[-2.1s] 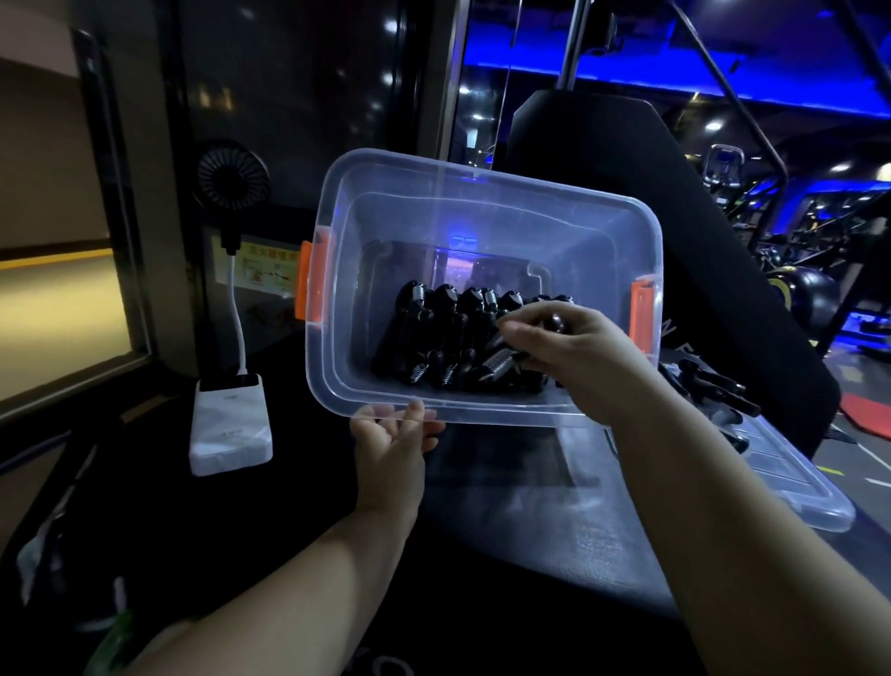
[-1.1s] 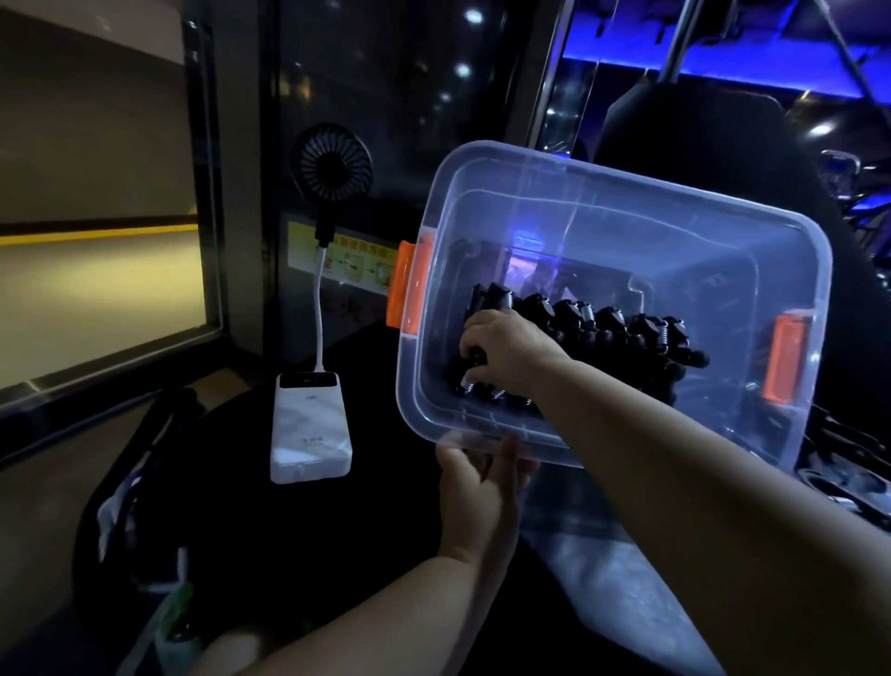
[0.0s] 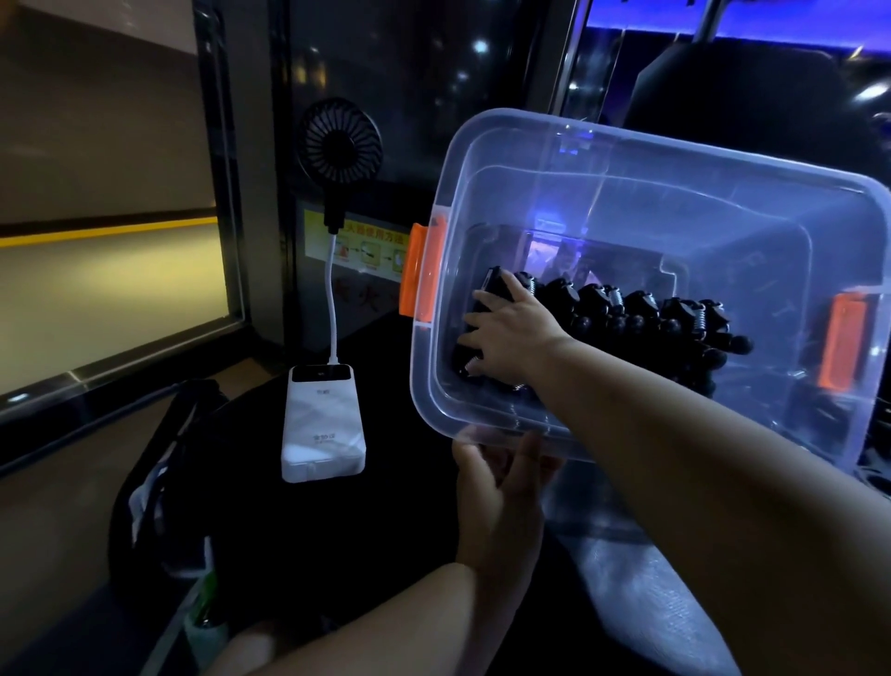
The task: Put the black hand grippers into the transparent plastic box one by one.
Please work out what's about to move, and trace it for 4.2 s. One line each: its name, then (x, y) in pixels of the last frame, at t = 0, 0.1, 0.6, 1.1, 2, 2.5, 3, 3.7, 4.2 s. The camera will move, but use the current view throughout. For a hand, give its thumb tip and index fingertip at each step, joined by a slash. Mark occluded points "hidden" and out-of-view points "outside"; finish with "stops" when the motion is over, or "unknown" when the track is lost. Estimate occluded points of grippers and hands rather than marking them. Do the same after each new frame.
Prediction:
black hand gripper: (480, 334) (480, 335) (482, 335) (483, 335) (497, 341) stops
black hand gripper: hidden hidden hidden hidden hidden hidden (832, 472) (851, 493) (815, 496)
left hand: (532, 429)/(510, 429) (531, 430)/(512, 430) (539, 434)/(513, 432) (543, 429)/(512, 426) (525, 419)/(512, 423) (530, 405)/(546, 415) (560, 415)/(553, 425) (558, 419)/(548, 421) (559, 417)/(547, 416)
right hand: (461, 363)/(453, 336) (460, 363)/(453, 337) (476, 375)/(460, 343) (466, 373)/(465, 345) (600, 382)/(592, 342) (841, 430)/(883, 394) (806, 467)/(812, 455) (819, 469)/(831, 480) (771, 496)/(804, 467)

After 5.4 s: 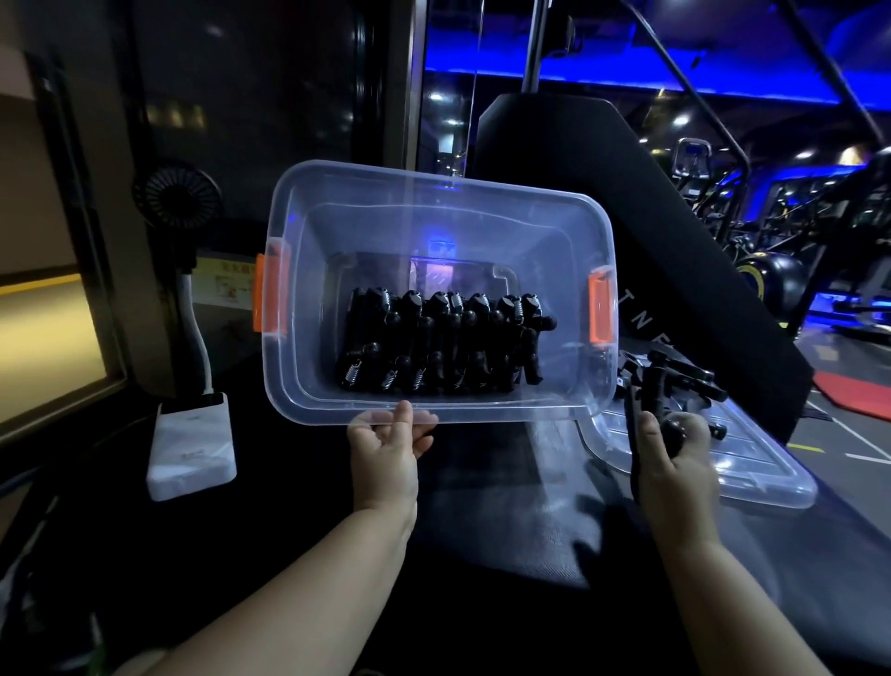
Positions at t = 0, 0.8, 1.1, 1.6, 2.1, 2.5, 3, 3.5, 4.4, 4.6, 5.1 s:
black hand gripper: (651, 425) (600, 455) (590, 466) (569, 481) (555, 485) (540, 460) (509, 401) (365, 327) (341, 336) stops
left hand: (401, 401)/(397, 407) (400, 402)/(396, 408) (399, 401)/(393, 404) (400, 402)/(396, 408) (400, 401)/(398, 408) (398, 402)/(395, 409) (379, 403)/(392, 408) stops
right hand: (647, 418)/(653, 427) (593, 481)/(614, 461) (605, 473)/(612, 475) (597, 449)/(603, 474) (572, 449)/(578, 452) (535, 444)/(534, 399) (515, 388)/(514, 338) (364, 311)/(377, 256) (332, 315)/(345, 276) (332, 316)/(346, 276) (363, 305)/(384, 273)

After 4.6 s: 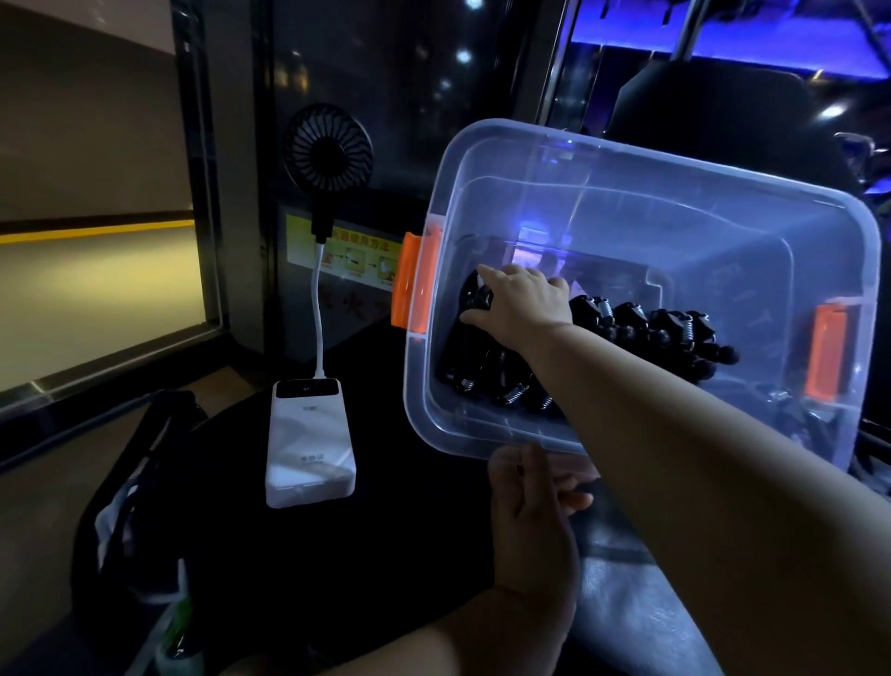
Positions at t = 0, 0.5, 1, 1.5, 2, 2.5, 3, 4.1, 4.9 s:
black hand gripper: outside outside outside outside outside outside outside (848, 516) outside
left hand: (531, 442)/(550, 452) (526, 440)/(540, 443) (524, 438)/(546, 444) (585, 434)/(589, 442) (685, 454)/(683, 462) (685, 455)/(684, 462) (686, 457)/(683, 464) (671, 448)/(684, 465) (671, 449)/(680, 465)
right hand: (462, 309)/(481, 264) (507, 304)/(531, 267) (768, 375)/(781, 359) (825, 432)/(803, 439) (862, 427)/(837, 444) (832, 494)/(854, 484) (836, 515)/(875, 502) (802, 534)/(836, 487) (864, 483)/outside

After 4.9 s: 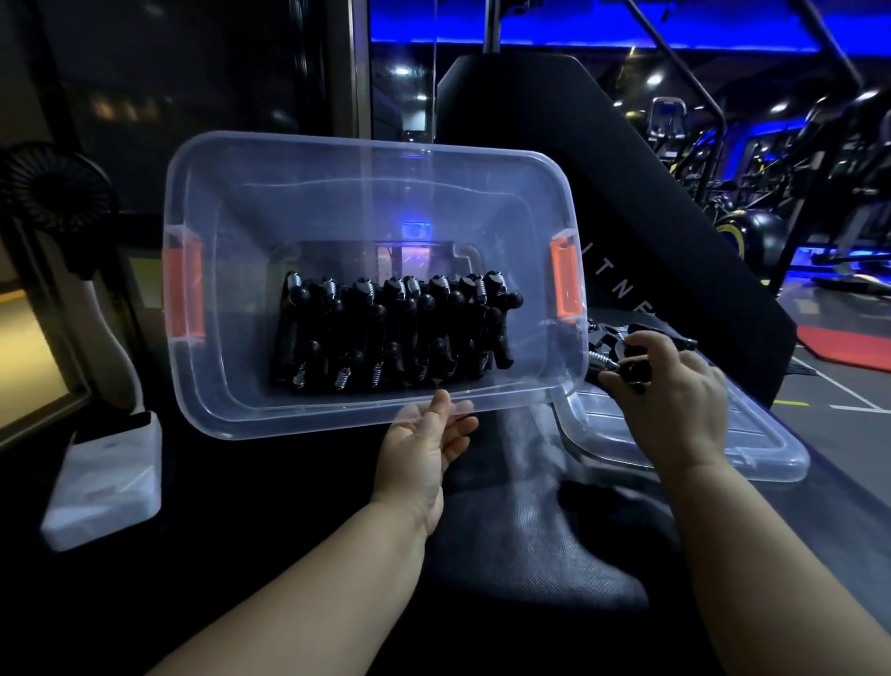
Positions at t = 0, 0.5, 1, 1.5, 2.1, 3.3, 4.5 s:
black hand gripper: (624, 367) (633, 372) (637, 351) (511, 287) (432, 260) (439, 264) (439, 264)
left hand: (445, 390)/(454, 401) (446, 389)/(455, 400) (444, 390)/(456, 401) (421, 386)/(445, 403) (422, 390)/(439, 403) (418, 385)/(438, 396) (422, 380)/(430, 387)
right hand: (604, 377)/(633, 344) (605, 372)/(642, 355) (624, 344)/(637, 349) (507, 284)/(510, 274) (418, 255)/(422, 251) (506, 221)/(509, 222) (607, 336)/(591, 344)

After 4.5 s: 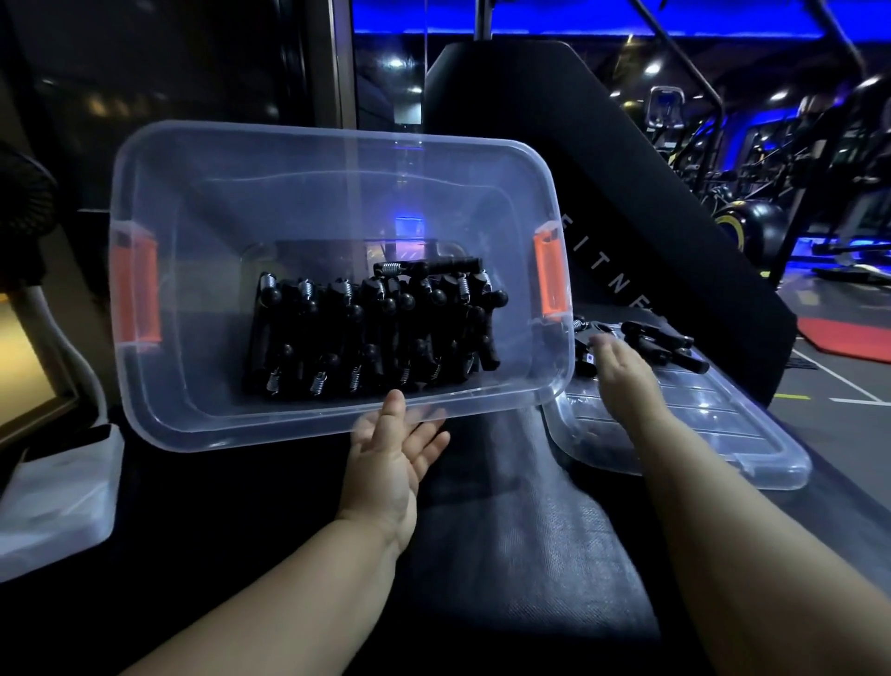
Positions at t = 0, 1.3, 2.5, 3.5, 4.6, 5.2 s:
transparent plastic box with orange latches: (352, 283) (328, 271) (340, 275) (339, 278) (329, 267) (325, 273)
transparent plastic lid: (675, 408) (661, 393) stops
black hand gripper: (590, 348) (590, 348) (561, 332) (561, 336) (578, 349) (461, 293)
left hand: (396, 389)/(406, 395) (387, 375)/(387, 374) (445, 354)/(432, 367) (443, 355)/(421, 366) (368, 376)/(358, 382) (335, 382)/(353, 406)
right hand: (597, 337)/(581, 345) (500, 304)/(520, 286) (556, 324)/(549, 318) (544, 345)/(548, 327) (584, 362)/(601, 370) (475, 311)/(496, 312)

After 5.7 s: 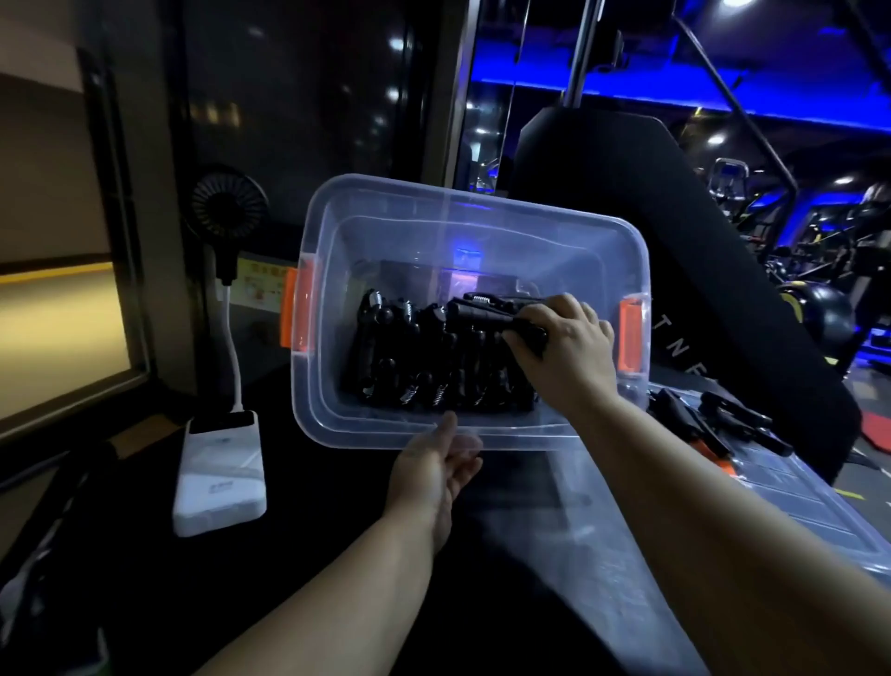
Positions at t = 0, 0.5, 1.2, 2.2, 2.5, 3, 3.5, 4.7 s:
transparent plastic lid: (770, 481) (770, 481) (770, 481) (770, 481) (770, 481) (770, 481) (762, 487) (807, 545)
black hand gripper: (498, 321) (435, 293) (405, 285) (403, 292) stops
left hand: (454, 417)/(464, 431) (428, 411)/(444, 429) (426, 413)/(442, 430) (429, 414)/(437, 430) (428, 411)/(434, 432) (430, 411)/(424, 438) (431, 410)/(429, 435) (428, 412)/(426, 429)
right hand: (506, 334)/(517, 319) (439, 297)/(447, 294) (407, 294)/(412, 277) (412, 294)/(434, 276) (449, 299)/(465, 284) (657, 367)/(651, 362) (640, 443)/(665, 458) (648, 509)/(689, 536)

